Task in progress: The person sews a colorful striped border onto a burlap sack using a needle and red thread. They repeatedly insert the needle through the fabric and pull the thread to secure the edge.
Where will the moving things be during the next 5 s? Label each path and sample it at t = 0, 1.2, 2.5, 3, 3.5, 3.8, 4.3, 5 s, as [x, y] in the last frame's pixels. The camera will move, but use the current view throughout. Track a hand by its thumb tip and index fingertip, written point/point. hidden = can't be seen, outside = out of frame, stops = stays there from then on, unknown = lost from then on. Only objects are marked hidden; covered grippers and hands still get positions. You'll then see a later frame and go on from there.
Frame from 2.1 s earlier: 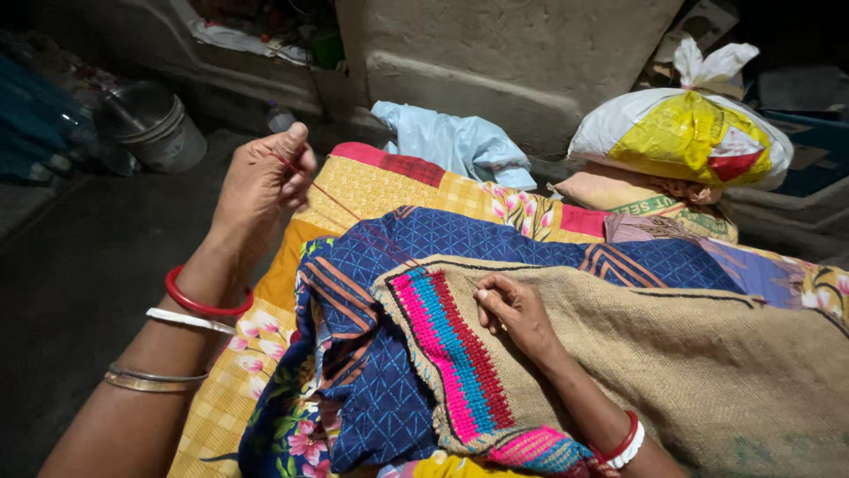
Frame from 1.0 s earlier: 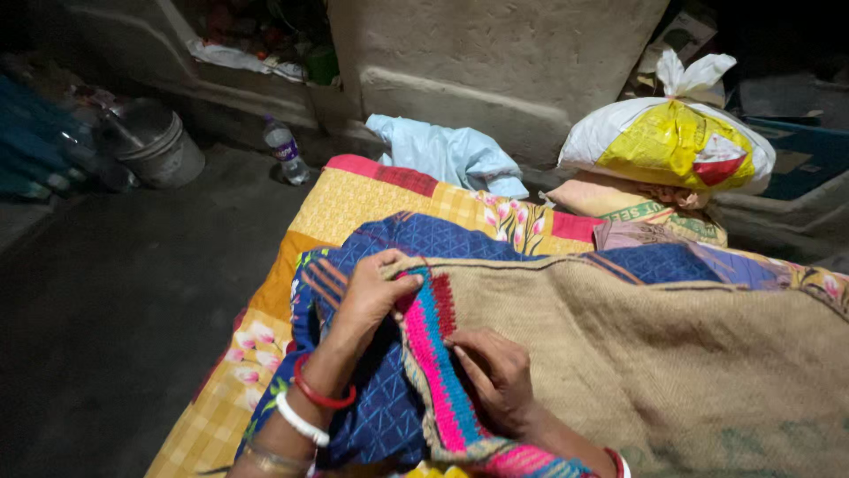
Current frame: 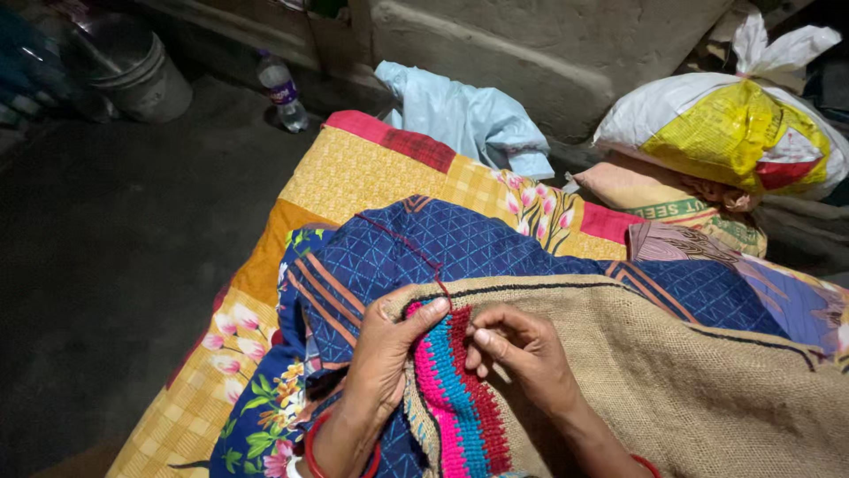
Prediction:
sewing needle: [470, 325] [468, 319] [460, 320] [459, 323] [468, 326] [525, 315] [496, 324] [457, 335]
red thread: [407, 244] [409, 250] [411, 251] [414, 254] [411, 259] [482, 313] [561, 290] [538, 294]
right hand: [480, 332]/[470, 329] [481, 326]/[472, 325] [475, 330]/[466, 331] [472, 333]/[462, 332] [478, 328]/[472, 329] [528, 321]/[532, 326] outside [466, 341]/[458, 338]

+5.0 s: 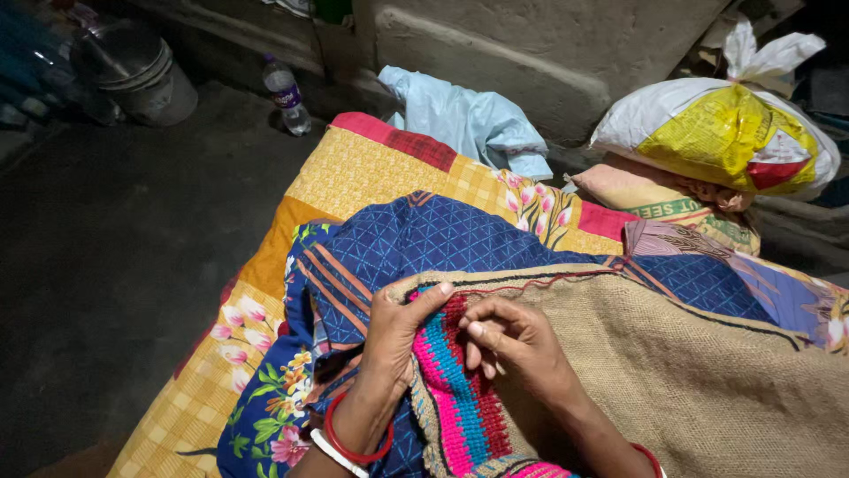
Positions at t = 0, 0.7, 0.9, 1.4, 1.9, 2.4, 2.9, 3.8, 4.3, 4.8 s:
sewing needle: [463, 320] [462, 313] [462, 312] [465, 310] [464, 311] [530, 305] hidden hidden [576, 293] [475, 338]
red thread: [544, 283] [539, 282] [540, 283] [539, 281] [543, 282] [502, 285] [602, 276] [563, 282] [532, 291] [551, 288]
left hand: [448, 289]/[452, 286] [446, 289]/[453, 286] [447, 289]/[454, 288] [437, 280]/[447, 285] [439, 283]/[449, 286] [443, 285]/[451, 286] [432, 279]/[442, 282] [433, 285]/[438, 303] [470, 325]/[461, 294] [459, 301]/[461, 292]
right hand: [472, 326]/[464, 322] [472, 322]/[463, 319] [472, 320]/[464, 315] [479, 319]/[470, 317] [475, 317]/[466, 315] [532, 310]/[535, 320] [812, 263]/[813, 262] [828, 268]/[840, 252] [590, 299]/[578, 290] [485, 346]/[478, 340]

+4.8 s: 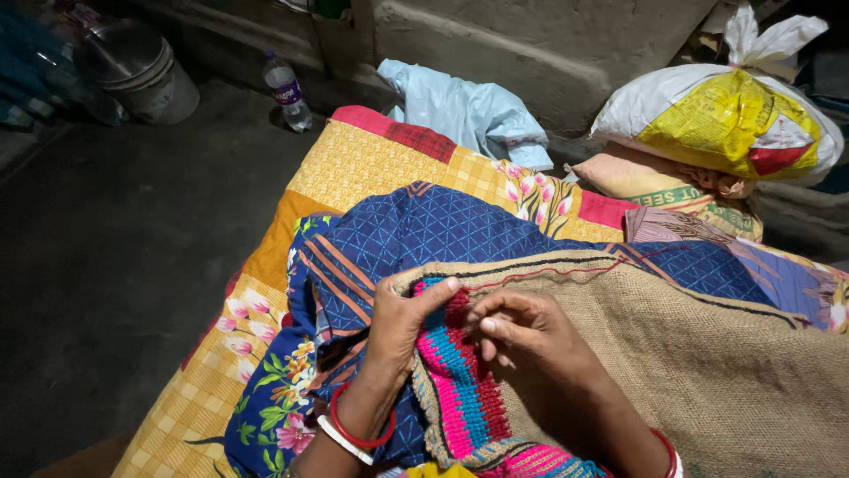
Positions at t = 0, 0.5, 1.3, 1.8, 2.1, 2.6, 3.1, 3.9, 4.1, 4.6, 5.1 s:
sewing needle: [472, 321] [473, 305] [479, 301] [475, 299] [474, 300] [481, 299] [474, 298] [472, 300] [472, 301] [485, 299] [472, 315]
left hand: [456, 285]/[458, 276] [449, 281]/[454, 277] [450, 281]/[455, 279] [445, 280]/[450, 278] [446, 280]/[451, 278] [446, 279]/[449, 278] [447, 280]/[451, 276] [445, 280]/[449, 276] [446, 280]/[450, 277] [457, 283]/[459, 284] [453, 287]/[453, 296]
right hand: [483, 328]/[476, 323] [482, 315]/[476, 308] [487, 305]/[477, 307] [485, 307]/[475, 302] [483, 307]/[472, 304] [489, 305]/[481, 306] [484, 307]/[474, 302] [478, 306]/[470, 305] [478, 305]/[471, 306] [498, 304]/[488, 313] [482, 316]/[476, 319]

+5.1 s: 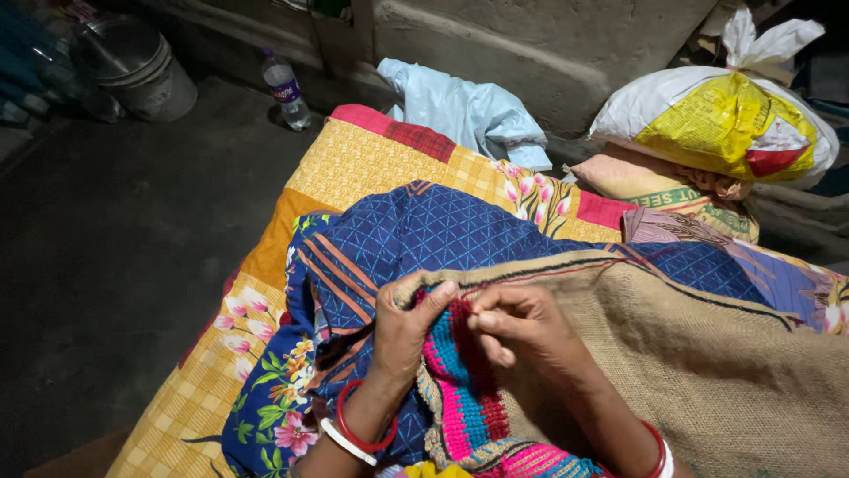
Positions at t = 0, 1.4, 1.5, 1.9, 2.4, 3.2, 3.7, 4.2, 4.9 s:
sewing needle: [471, 315] hidden hidden [470, 288] [457, 300] [468, 294] stops
red thread: [553, 271] [586, 330] [588, 331] [617, 337] stops
left hand: [452, 287]/[452, 296] [423, 268]/[432, 274] [422, 266]/[431, 280] [422, 269]/[431, 284] [421, 269]/[445, 273] [420, 270]/[436, 276] [427, 273]/[436, 276] stops
right hand: [481, 315]/[475, 319] [729, 280]/[728, 271] [667, 281]/[668, 270] [479, 299]/[471, 302] [461, 307]/[458, 308] [476, 305]/[468, 300] [474, 301]/[468, 299] [474, 306]/[466, 304] [480, 297]/[471, 300]

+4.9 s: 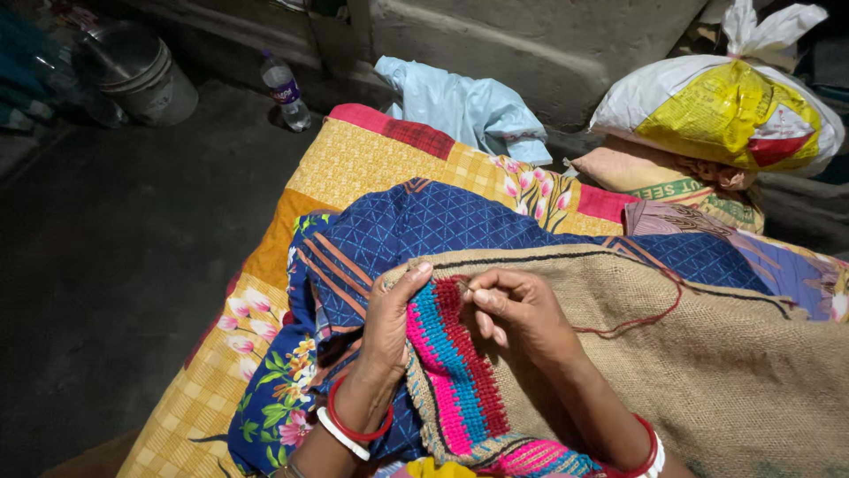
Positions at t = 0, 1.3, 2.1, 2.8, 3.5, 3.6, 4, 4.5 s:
sewing needle: [466, 288] [467, 288] [466, 291] [482, 293] [465, 292] [465, 298] [593, 316] [533, 311]
red thread: [617, 331] [617, 325] [621, 323] [628, 317] [625, 314] [629, 313] [526, 296] [550, 293]
right hand: [477, 293]/[469, 296] [479, 296]/[472, 296] [474, 300]/[466, 295] [489, 299]/[480, 299] [474, 298]/[468, 301] [477, 302]/[470, 306] [605, 325]/[607, 326] unknown

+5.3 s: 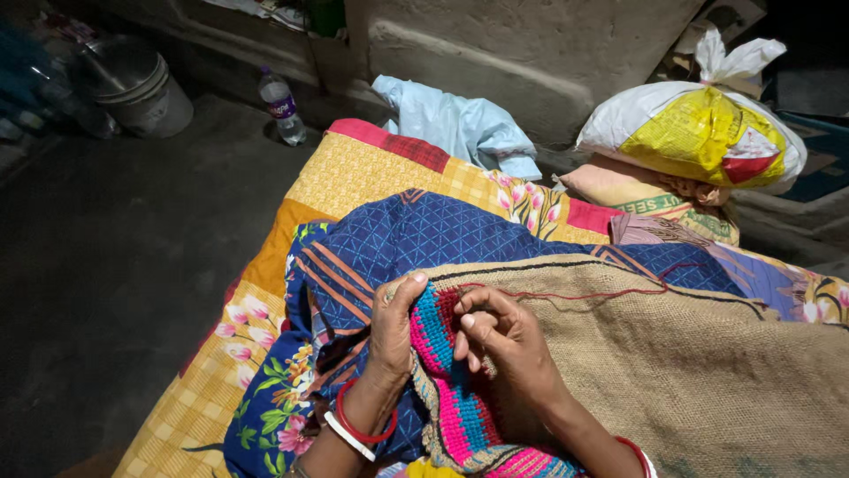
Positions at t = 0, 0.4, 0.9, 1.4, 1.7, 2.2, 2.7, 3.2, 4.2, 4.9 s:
sewing needle: [459, 311] [460, 311] [460, 310] [460, 316] [463, 312] [493, 304] [478, 305] [463, 306] [462, 309] [481, 295]
red thread: [584, 296] [585, 297] [587, 297] [586, 298] [587, 297] [570, 281] [587, 306] [606, 306] stops
right hand: [467, 318]/[460, 312] [465, 318]/[459, 313] [467, 316]/[460, 314] [469, 321]/[461, 318] [470, 319]/[462, 315] [506, 314]/[500, 315] [771, 283]/[768, 272] [470, 311]/[465, 314] [468, 314]/[463, 314] [488, 308]/[484, 293]

